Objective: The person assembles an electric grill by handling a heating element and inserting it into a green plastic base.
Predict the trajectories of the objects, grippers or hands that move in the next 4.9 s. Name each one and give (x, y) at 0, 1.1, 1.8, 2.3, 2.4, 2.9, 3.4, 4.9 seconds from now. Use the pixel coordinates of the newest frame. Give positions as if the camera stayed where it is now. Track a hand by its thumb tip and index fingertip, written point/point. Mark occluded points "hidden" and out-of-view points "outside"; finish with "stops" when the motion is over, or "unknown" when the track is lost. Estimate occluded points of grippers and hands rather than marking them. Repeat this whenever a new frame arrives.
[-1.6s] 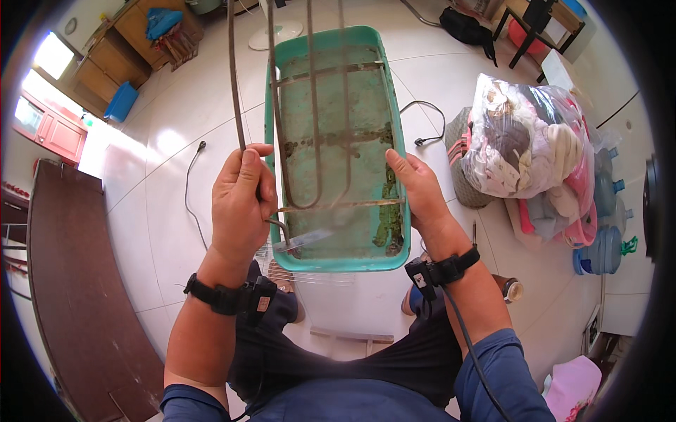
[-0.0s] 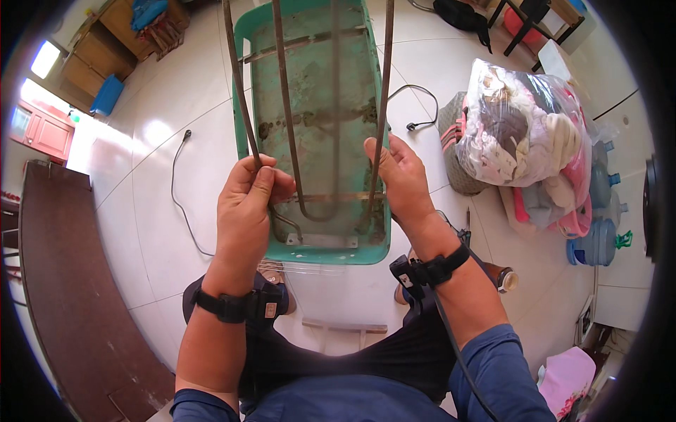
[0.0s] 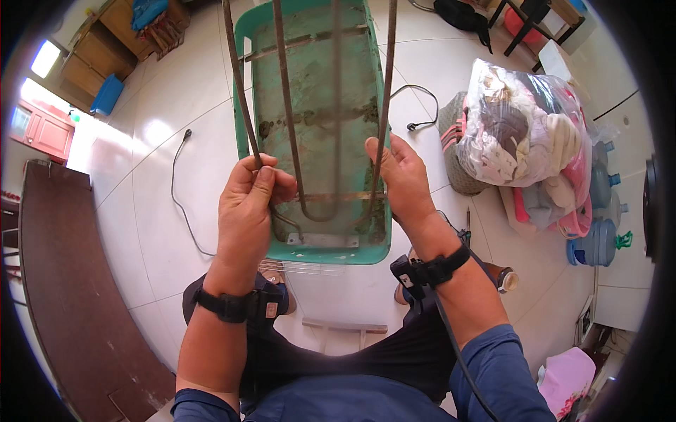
green plastic grill base: (316, 118) (311, 122) (307, 123) (306, 124) (306, 125) (306, 123) (307, 128) (311, 132)
looped metal heating element: (315, 90) (288, 107) (281, 112) (284, 115) (285, 116) (280, 120) (287, 124) (300, 133)
left hand: (267, 164)/(276, 158) (244, 167)/(255, 160) (238, 171)/(250, 165) (241, 176)/(251, 168) (242, 176)/(252, 169) (241, 176)/(251, 170) (246, 170)/(255, 166) (273, 187)/(269, 180)

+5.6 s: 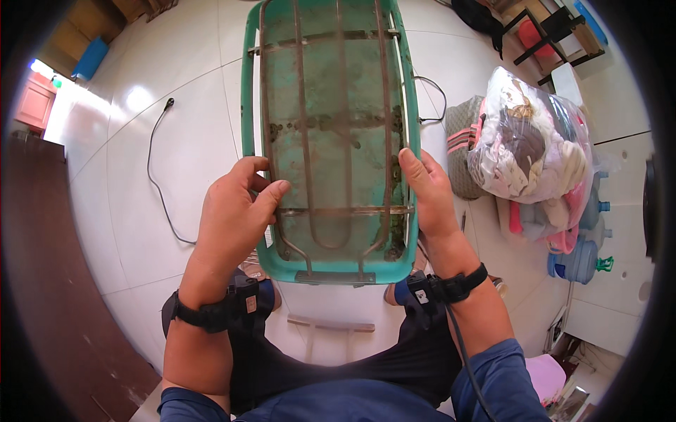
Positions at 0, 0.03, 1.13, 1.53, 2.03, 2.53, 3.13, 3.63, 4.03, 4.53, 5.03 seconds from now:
green plastic grill base: (333, 127) (333, 126) (329, 137) (326, 139) (327, 138) (328, 141) stops
looped metal heating element: (325, 124) (326, 124) (340, 134) (338, 136) (336, 137) (338, 139) (337, 139) (337, 138) (329, 139) (327, 139) (337, 138)
left hand: (280, 183)/(273, 169) (280, 183)/(272, 168) (279, 176)/(275, 152) (282, 180)/(272, 152) (281, 181)/(274, 157) (287, 185)/(276, 159) (286, 190)/(278, 163) (285, 187)/(278, 160) (276, 188)/(276, 161) (276, 187)/(274, 160) (293, 200)/(285, 165)
right hand: (404, 150)/(390, 143) (404, 151)/(389, 144) (409, 150)/(391, 151) (399, 167)/(390, 154) (395, 170)/(390, 154) (393, 171)/(385, 154) (388, 170)/(384, 159) (387, 166)/(383, 159) (381, 171)/(378, 157) (377, 170)/(378, 162) (387, 173)/(389, 162)

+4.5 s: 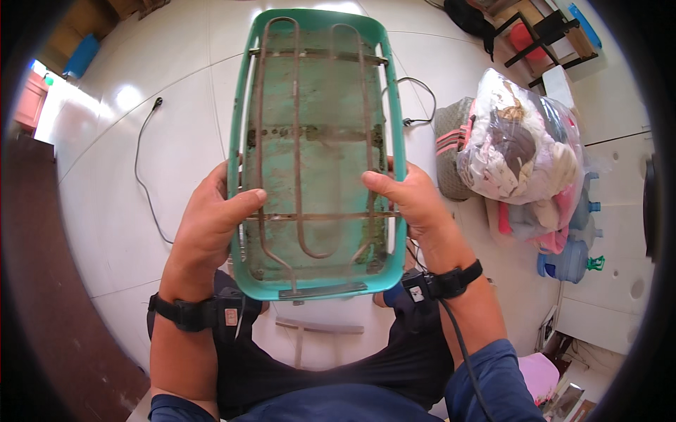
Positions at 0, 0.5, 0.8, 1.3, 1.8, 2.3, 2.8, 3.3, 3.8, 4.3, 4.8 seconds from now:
green plastic grill base: (316, 143) (321, 143) (322, 144) (322, 139) (323, 137) (321, 137) (319, 139) (305, 151) (290, 160) (302, 155) (319, 155)
looped metal heating element: (315, 139) (325, 139) (328, 142) (329, 136) (331, 133) (328, 132) (321, 137) (299, 153) (284, 172) (299, 176) (313, 175)
left hand: (263, 189)/(261, 161) (279, 202)/(272, 167) (282, 203)/(273, 169) (283, 205)/(273, 164) (282, 201)/(271, 166) (281, 206)/(271, 171) (271, 180)/(269, 167) (259, 147)/(240, 137) (264, 149)/(220, 136) (277, 170)/(214, 138) (290, 195)/(223, 144)
right hand: (366, 171)/(367, 163) (376, 175)/(378, 163) (377, 174)/(378, 161) (376, 174)/(381, 157) (380, 172)/(384, 158) (376, 177)/(382, 157) (372, 180)/(377, 161) (358, 203)/(370, 170) (348, 220)/(364, 184) (355, 173)/(367, 151) (374, 149)/(387, 129)

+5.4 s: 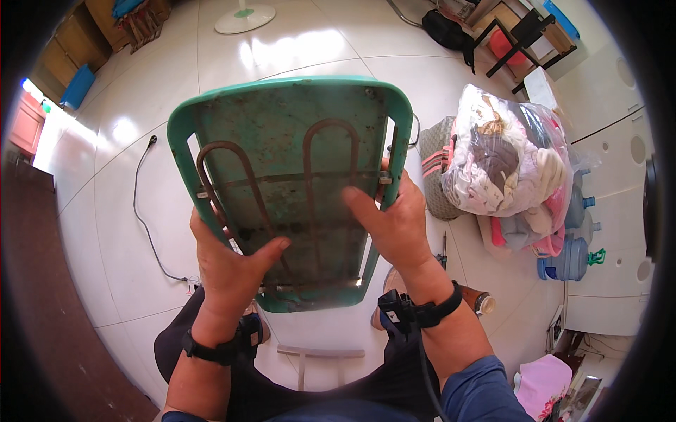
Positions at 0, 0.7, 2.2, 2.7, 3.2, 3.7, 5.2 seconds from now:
looped metal heating element: (298, 222) (298, 227) (315, 223) (317, 220) (317, 220) (314, 222) (324, 224)
left hand: (280, 240)/(213, 194) (278, 237)/(218, 190) (292, 247)/(243, 208) (279, 241)/(242, 205) (278, 235)/(242, 210) (274, 230)/(244, 211) (282, 250)/(236, 212)
right hand: (347, 190)/(363, 166) (353, 186)/(369, 173) (339, 199)/(386, 151) (341, 196)/(384, 153) (340, 200)/(386, 154) (338, 200)/(384, 157) (356, 187)/(403, 141)

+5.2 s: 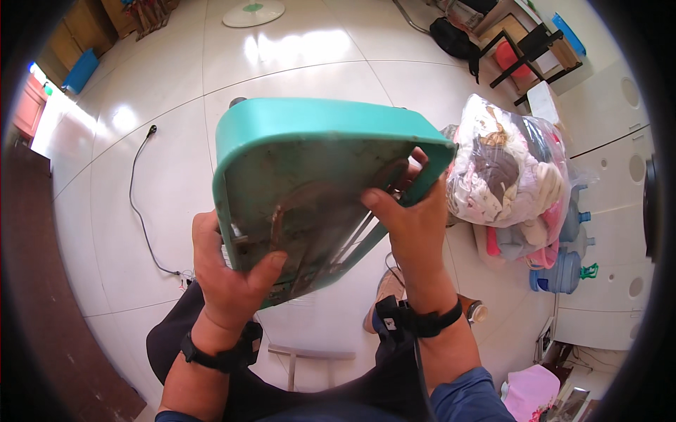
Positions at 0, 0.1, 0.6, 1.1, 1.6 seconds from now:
green plastic grill base: (317, 200) (309, 207) (334, 219) (315, 225) (318, 228)
looped metal heating element: (327, 227) (319, 226) (328, 236) (306, 253) (310, 257)
left hand: (284, 250)/(238, 209) (266, 236)/(235, 206) (259, 215)/(228, 185) (312, 239)/(306, 211) (320, 245)/(312, 223)
right hand: (363, 190)/(411, 148) (385, 175)/(404, 144) (439, 160)/(413, 153) (378, 191)/(384, 172) (384, 193)/(385, 174)

